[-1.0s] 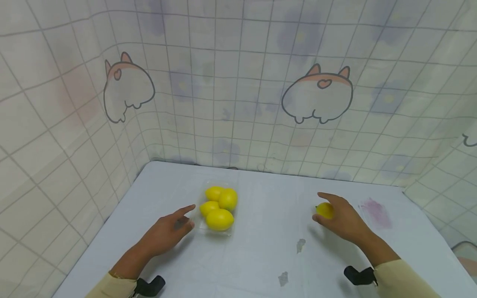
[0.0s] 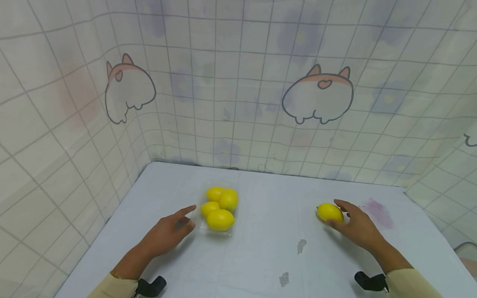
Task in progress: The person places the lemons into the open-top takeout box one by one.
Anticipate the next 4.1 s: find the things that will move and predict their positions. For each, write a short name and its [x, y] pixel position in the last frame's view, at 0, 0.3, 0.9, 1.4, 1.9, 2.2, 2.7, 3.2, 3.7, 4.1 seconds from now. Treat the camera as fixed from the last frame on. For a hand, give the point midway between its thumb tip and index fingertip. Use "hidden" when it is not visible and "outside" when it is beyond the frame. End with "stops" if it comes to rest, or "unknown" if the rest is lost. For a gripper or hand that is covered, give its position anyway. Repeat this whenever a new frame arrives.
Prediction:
yellow lemon: [329, 213] [329, 213] [325, 211] [311, 205] [297, 200] [291, 198] [280, 195] [271, 194] [261, 193] [252, 193]
right hand: [326, 209] [325, 210] [320, 207] [306, 201] [293, 197] [287, 194] [277, 192] [269, 191] [259, 191] [250, 190]

